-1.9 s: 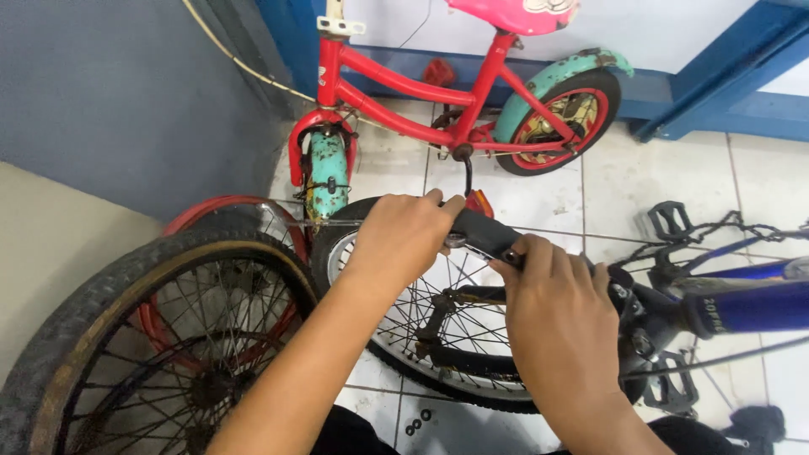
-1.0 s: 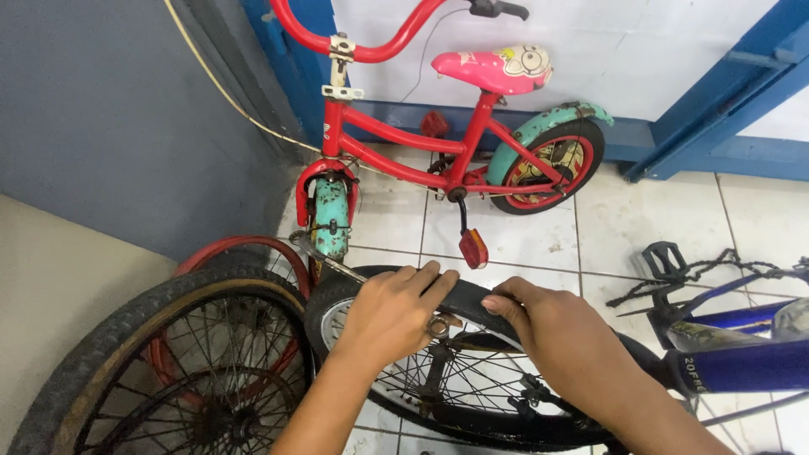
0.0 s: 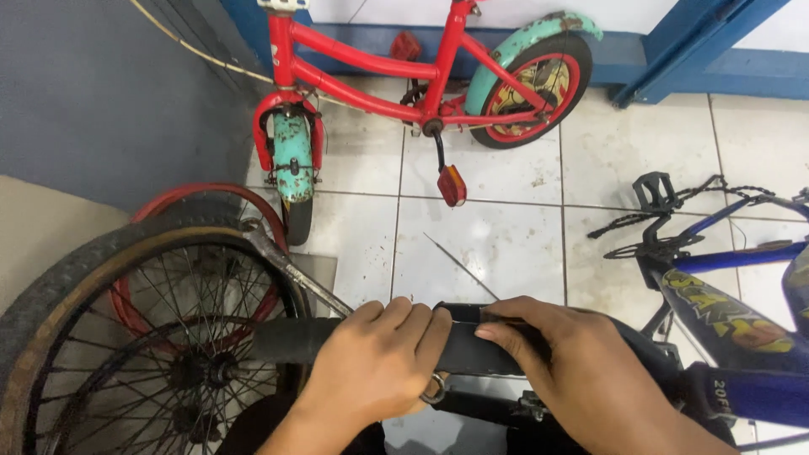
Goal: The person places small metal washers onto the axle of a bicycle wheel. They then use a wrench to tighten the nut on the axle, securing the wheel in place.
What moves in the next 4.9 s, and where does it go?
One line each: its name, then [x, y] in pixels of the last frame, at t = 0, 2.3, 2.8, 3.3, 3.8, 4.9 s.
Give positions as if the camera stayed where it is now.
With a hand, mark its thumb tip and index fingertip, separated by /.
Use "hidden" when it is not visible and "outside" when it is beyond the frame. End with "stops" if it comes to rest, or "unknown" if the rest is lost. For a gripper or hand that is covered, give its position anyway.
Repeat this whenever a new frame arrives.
metal wrench: [336, 305] hidden [337, 343] [333, 355] stops
bicycle wheel with silver rim and black fork: [442, 360] [426, 376] [426, 383] stops
left hand: [417, 348]/[438, 313] [453, 396]/[424, 411] [402, 344]/[388, 356] [395, 366]/[383, 378] [393, 358]/[380, 370] [393, 358]/[382, 371]
right hand: [487, 336]/[488, 320] [425, 345]/[418, 335] [426, 349]/[419, 340] [422, 346]/[420, 343] [422, 346]/[422, 344] [417, 344]/[428, 345]

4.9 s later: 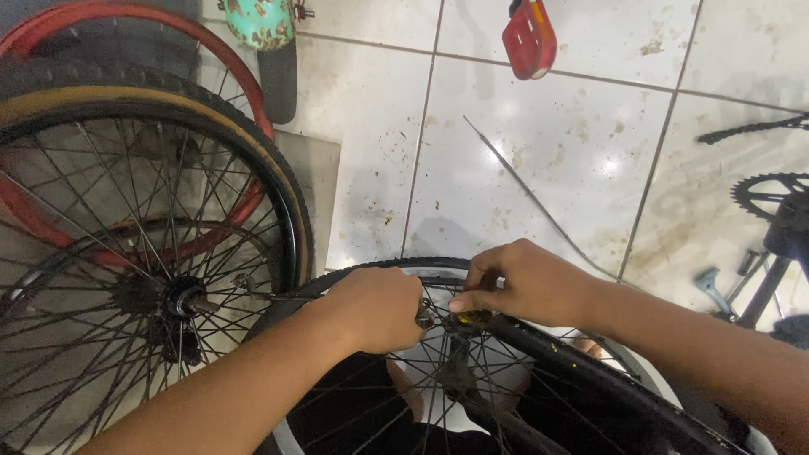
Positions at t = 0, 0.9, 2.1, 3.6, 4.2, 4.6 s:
metal wrench: [329, 298] [327, 289] [380, 290] [451, 264] [454, 267] [451, 258]
left hand: [415, 313]/[397, 328] [415, 308]/[397, 326] [479, 301]/[462, 294] [463, 308]/[477, 299] [460, 307]/[476, 301] [462, 294]/[467, 284]
right hand: [453, 302]/[464, 297] [454, 288]/[457, 291] [497, 354]/[503, 323] [504, 358]/[515, 321] stops

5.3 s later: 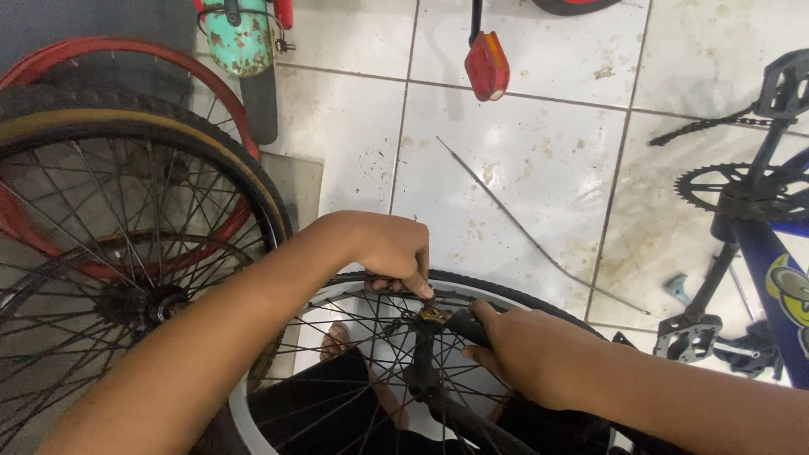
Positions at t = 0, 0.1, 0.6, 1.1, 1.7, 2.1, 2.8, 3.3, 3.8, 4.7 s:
metal wrench: [386, 268] [386, 267] [413, 263] [414, 258] [385, 266] [381, 261] [369, 264] [378, 253] [372, 258] [406, 266]
left hand: [429, 300]/[412, 300] [432, 299]/[407, 300] [419, 303]/[440, 296] [418, 288]/[440, 285] [434, 299]/[428, 293] [423, 305]/[431, 291] [439, 298]/[433, 292] [427, 305]/[436, 299] [438, 292]/[435, 277] [421, 308]/[432, 299]

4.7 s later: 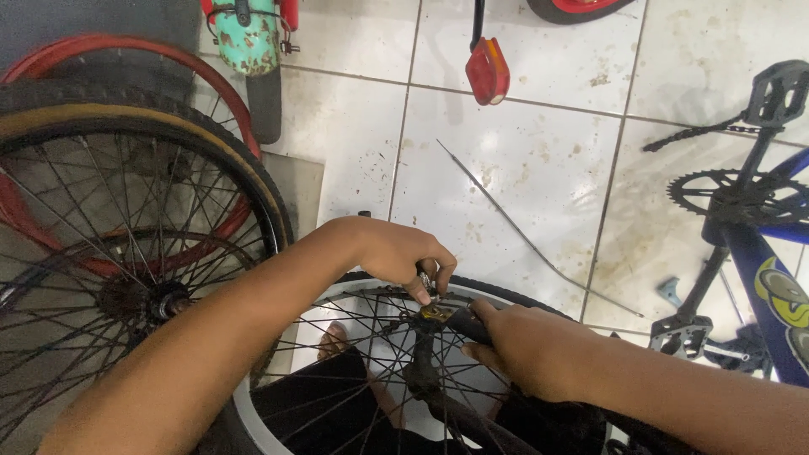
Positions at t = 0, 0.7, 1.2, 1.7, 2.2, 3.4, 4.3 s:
metal wrench: [411, 263] [360, 265] [415, 266] [359, 260] [364, 273] [392, 268] [347, 269]
left hand: [425, 303]/[436, 296] [440, 304]/[430, 299] [423, 302]/[437, 298] [448, 292]/[429, 288] [440, 307]/[419, 305] [415, 300]/[442, 294] [408, 289]/[424, 297]

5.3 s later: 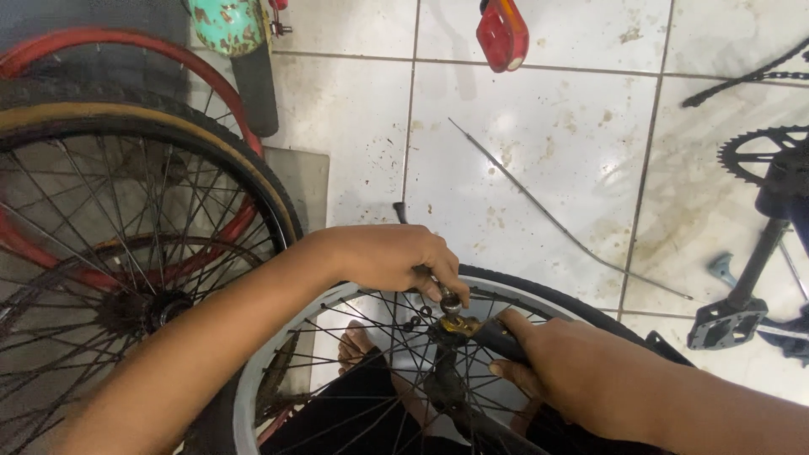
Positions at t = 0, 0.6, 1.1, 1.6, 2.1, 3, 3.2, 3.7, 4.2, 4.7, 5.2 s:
metal wrench: [426, 268] [431, 281] [362, 262] [373, 278] [415, 251] [362, 292] [411, 285] [402, 293] [364, 305] [343, 279] [439, 291]
bicycle wheel with silver rim and black fork: [445, 367] [443, 373] [444, 371] [445, 366] [447, 371] [452, 382] [456, 392] stops
small axle nut: [451, 307] [448, 314] [449, 312] [452, 309] [453, 313] [455, 316] [457, 320] [455, 320] [456, 328] [454, 322] [458, 328]
left hand: [439, 302]/[468, 302] [439, 300]/[465, 312] [435, 295]/[449, 294] [416, 294]/[452, 302] [442, 274]/[469, 271] [446, 307]/[453, 310] [445, 308]/[468, 315] [440, 322]/[469, 315] [468, 328]/[449, 316] [472, 317]/[452, 308] [462, 338]/[482, 320]
right hand: [492, 371]/[507, 348] [488, 371]/[507, 348] [489, 373]/[504, 343] [490, 373]/[508, 346] [494, 373]/[507, 343] [499, 380]/[508, 351] [501, 383]/[512, 361] [501, 386]/[507, 355] [501, 385]/[513, 365] [509, 384]/[510, 331] [507, 388]/[509, 336]

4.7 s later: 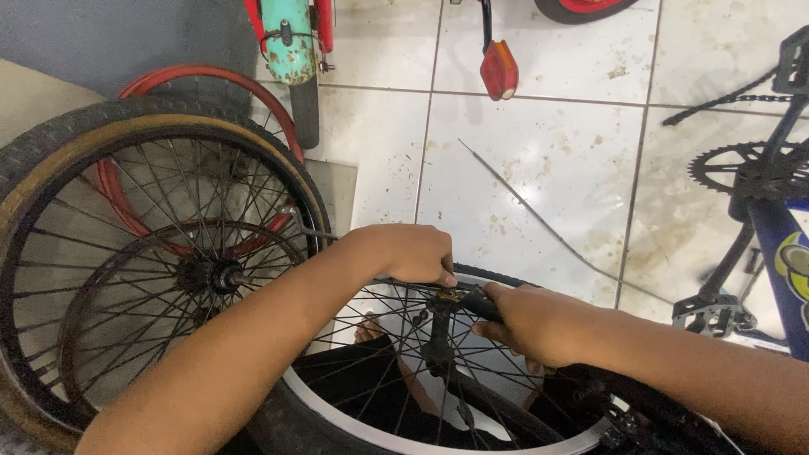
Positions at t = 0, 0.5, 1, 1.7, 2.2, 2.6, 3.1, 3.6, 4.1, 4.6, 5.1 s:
metal wrench: [360, 245] [430, 253] [393, 245] [371, 263] [427, 258] [414, 252] [364, 263] [431, 255] [400, 243] [370, 264] [359, 286]
left hand: [457, 278]/[445, 277] [445, 286]/[464, 279] [453, 265]/[460, 257] [454, 293]/[446, 284] [436, 285]/[458, 283] [458, 280]/[464, 270] [458, 284]/[445, 282] [441, 292]/[465, 284] [456, 280]/[462, 268] [458, 287]/[445, 281] [443, 278]/[447, 288]
right hand: [482, 328]/[490, 296] [480, 330]/[488, 299] [480, 331]/[489, 297] [477, 330]/[491, 310] [475, 327]/[489, 316] [475, 328]/[488, 313] [475, 325]/[488, 314] [474, 326]/[488, 312] [476, 330]/[490, 305] [475, 326]/[493, 318] [477, 327]/[491, 311]

